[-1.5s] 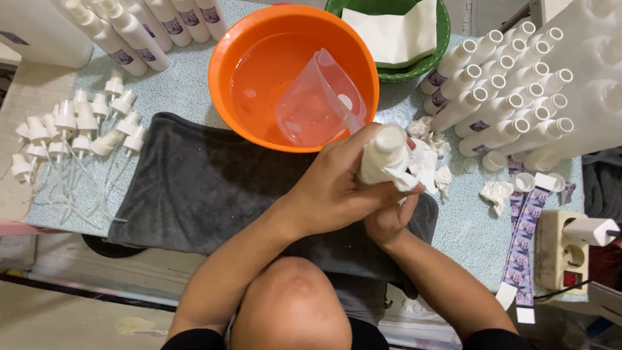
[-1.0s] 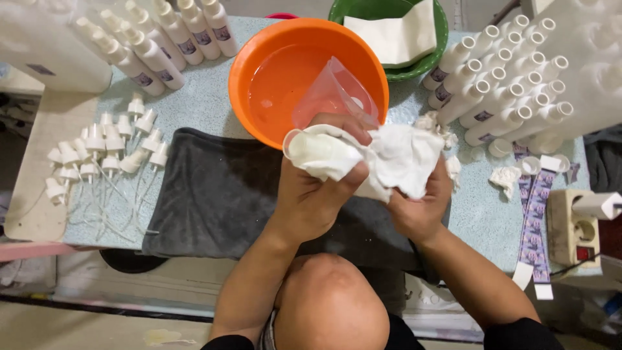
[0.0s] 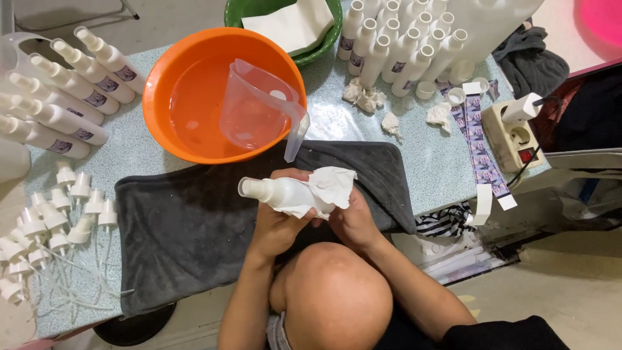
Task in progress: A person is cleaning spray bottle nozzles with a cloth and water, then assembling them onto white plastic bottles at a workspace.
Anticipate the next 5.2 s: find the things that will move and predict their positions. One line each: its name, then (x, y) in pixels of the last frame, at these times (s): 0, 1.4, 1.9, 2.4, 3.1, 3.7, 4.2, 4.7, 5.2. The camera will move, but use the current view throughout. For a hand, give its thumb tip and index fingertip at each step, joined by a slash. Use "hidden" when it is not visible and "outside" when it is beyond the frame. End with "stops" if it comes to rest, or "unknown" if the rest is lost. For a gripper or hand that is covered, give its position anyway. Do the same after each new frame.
white spray bottle with purple label: (294, 193) (281, 200) (272, 197) (277, 203) (285, 189) (272, 194) (280, 200) (282, 199) (272, 203)
white wiping tissue: (321, 191) (299, 195) (289, 192) (291, 195) (313, 189) (304, 198) (295, 194) (301, 185) (307, 199)
small clear spray cap: (249, 188) (240, 199) (222, 188) (229, 197) (243, 169) (217, 180) (228, 185) (222, 189) (225, 200)
left hand: (323, 210)/(309, 182) (266, 203)/(276, 190) (252, 198)/(267, 182) (260, 205)/(266, 194) (311, 199)/(305, 174) (274, 203)/(282, 178) (268, 207)/(278, 175) (266, 213)/(277, 175) (291, 217)/(289, 174)
right hand: (326, 198)/(321, 184) (331, 190)/(318, 181) (319, 210)/(311, 191) (317, 214)/(312, 195) (303, 213)/(311, 178) (316, 211)/(312, 192) (338, 181)/(304, 231) (337, 201)/(313, 204) (338, 189)/(311, 227)

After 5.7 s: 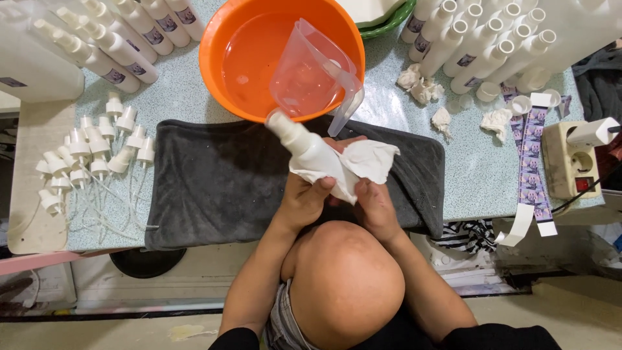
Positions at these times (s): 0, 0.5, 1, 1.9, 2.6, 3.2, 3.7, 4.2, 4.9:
white spray bottle with purple label: (316, 156) (320, 154) (319, 153) (308, 148) (353, 167) (374, 164) (374, 153) (404, 149) (371, 164)
white wiping tissue: (355, 165) (363, 166) (362, 161) (347, 169) (374, 214) (383, 221) (335, 170) (338, 167) (348, 175)
small clear spray cap: (278, 122) (279, 114) (277, 116) (270, 109) (366, 107) (403, 110) (425, 133) (464, 136) (408, 178)
left hand: (324, 169)/(329, 137) (345, 171)/(350, 147) (344, 171)/(352, 148) (333, 167)/(339, 152) (355, 191)/(368, 188) (377, 214)/(384, 203) (346, 153)/(365, 156) (342, 156)/(347, 162) (343, 155)/(353, 171)
right hand: (354, 185)/(339, 175) (359, 176)/(331, 177) (351, 182)/(333, 180) (397, 164)/(389, 163) (367, 137)/(336, 130) (394, 139)/(369, 122) (388, 151)/(394, 116) (422, 151)/(430, 119) (364, 183)/(385, 150)

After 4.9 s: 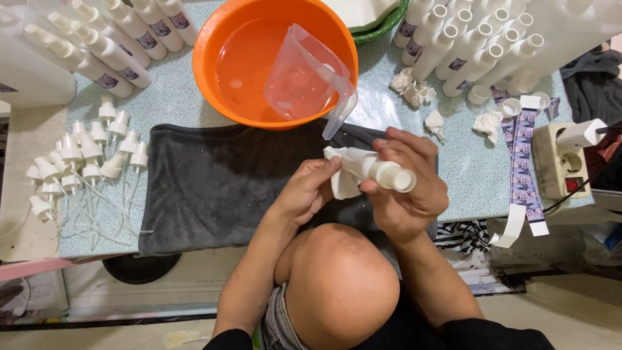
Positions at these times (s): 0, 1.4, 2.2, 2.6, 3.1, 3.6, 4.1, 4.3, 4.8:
white spray bottle with purple label: (365, 166) (373, 173) (377, 177) (363, 166) (371, 166) (369, 163) (358, 159) (366, 164) (363, 166)
white wiping tissue: (343, 177) (346, 179) (350, 172) (344, 164) (346, 171) (336, 181) (332, 172) (343, 165) (332, 176)
small clear spray cap: (402, 180) (406, 184) (413, 194) (391, 183) (397, 180) (404, 172) (380, 167) (395, 173) (390, 177)
left hand: (338, 157)/(347, 173) (334, 164)/(356, 166) (336, 168)/(358, 159) (335, 162)/(348, 142) (337, 163)/(351, 156) (339, 164)/(346, 158) (331, 160)/(334, 152) (336, 163)/(343, 147) (331, 165)/(336, 154)
right hand: (358, 185)/(379, 152) (376, 191)/(391, 154) (377, 198)/(393, 158) (365, 185)/(380, 151) (370, 183)/(388, 149) (377, 176)/(393, 144) (359, 173)/(375, 142) (370, 177)/(385, 144) (367, 182)/(382, 148)

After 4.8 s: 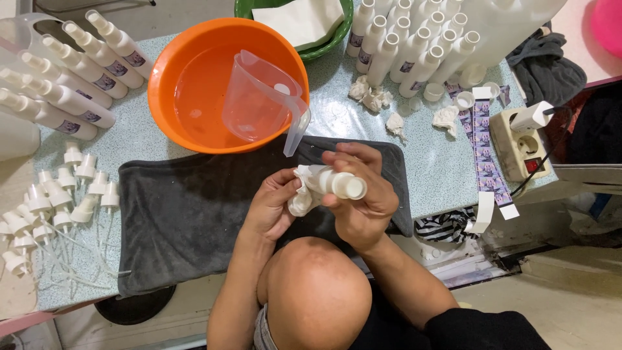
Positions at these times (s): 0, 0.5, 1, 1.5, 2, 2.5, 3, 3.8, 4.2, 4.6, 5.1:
white spray bottle with purple label: (326, 181) (324, 189) (314, 194) (315, 189) (324, 183) (321, 196) (323, 185) (342, 179) (320, 192) (340, 163) (312, 181)
white wiping tissue: (303, 192) (304, 193) (305, 180) (305, 174) (304, 177) (301, 191) (302, 188) (307, 181) (308, 179) (291, 175) (281, 200)
small clear spray cap: (353, 188) (341, 197) (320, 208) (328, 200) (349, 192) (334, 206) (341, 196) (379, 183) (332, 202) (367, 154) (315, 173)
left hand: (300, 182)/(304, 170) (301, 183)/(303, 177) (301, 179)/(311, 174) (299, 175)/(311, 171) (297, 173)/(306, 167) (300, 177)/(302, 174) (302, 180)/(307, 180) (307, 173)/(313, 172) (301, 177)/(316, 168) (279, 172)/(283, 165) (263, 210)/(272, 199)
right hand: (320, 200)/(332, 165) (312, 207)/(327, 169) (298, 215)/(313, 179) (301, 208)/(314, 171) (317, 203)/(327, 166) (306, 215)/(321, 174) (312, 203)/(326, 166) (342, 197)/(350, 159) (305, 210)/(321, 172) (339, 169)/(345, 140) (304, 189)/(312, 165)

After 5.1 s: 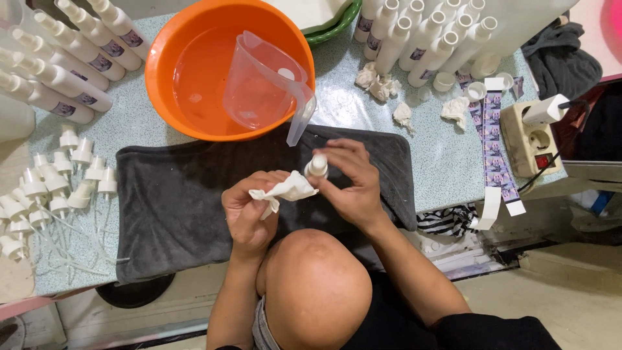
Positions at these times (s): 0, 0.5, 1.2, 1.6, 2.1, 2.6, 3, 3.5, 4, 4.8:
white spray bottle with purple label: (316, 171) (312, 172) (312, 172) (312, 172) (319, 190) (317, 189) (316, 186) (316, 189) (320, 192) (320, 185)
white wiping tissue: (284, 191) (278, 198) (362, 202) (448, 97) stops
small clear spray cap: (319, 162) (315, 164) (315, 164) (315, 164) (322, 146) (323, 142) (325, 140) (324, 144) (332, 147) (346, 155)
left hand: (264, 200)/(274, 188) (266, 211)/(272, 199) (302, 198)/(314, 192) (315, 191)/(293, 160) (329, 195)/(328, 173) (330, 197)/(327, 178) (329, 193)/(332, 169) (328, 195)/(333, 182) (333, 203)/(337, 184) (330, 197)/(333, 193)
right hand: (307, 179)/(316, 154) (324, 187)/(332, 156) (373, 196)/(380, 195) (429, 149)/(441, 135) (344, 165)/(326, 147) (324, 159)/(308, 156) (324, 153)/(314, 148) (335, 142)/(312, 142) (342, 147)/(322, 129) (346, 160)/(338, 129)

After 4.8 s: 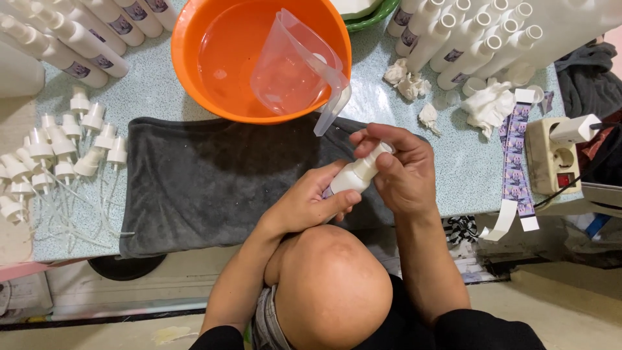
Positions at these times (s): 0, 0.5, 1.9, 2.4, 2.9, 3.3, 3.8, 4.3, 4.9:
small clear spray cap: (382, 152) hidden (392, 134) (393, 136) (386, 131) (390, 127) (395, 121) (388, 123) (364, 137)
left hand: (358, 193)/(359, 189) (353, 192)/(349, 187) (334, 174)/(357, 157) (337, 178)/(358, 157) (336, 176)/(356, 153) (333, 174)/(356, 158) (331, 173)/(355, 155) (337, 180)/(363, 164) (329, 176)/(355, 160)
right hand: (378, 157)/(372, 123) (388, 137)/(339, 159) (370, 134)/(361, 127) (371, 139)/(363, 132) (372, 126)/(355, 124) (373, 125)/(356, 126) (412, 118)/(374, 94) (412, 118)/(391, 105) (377, 138)/(368, 125)

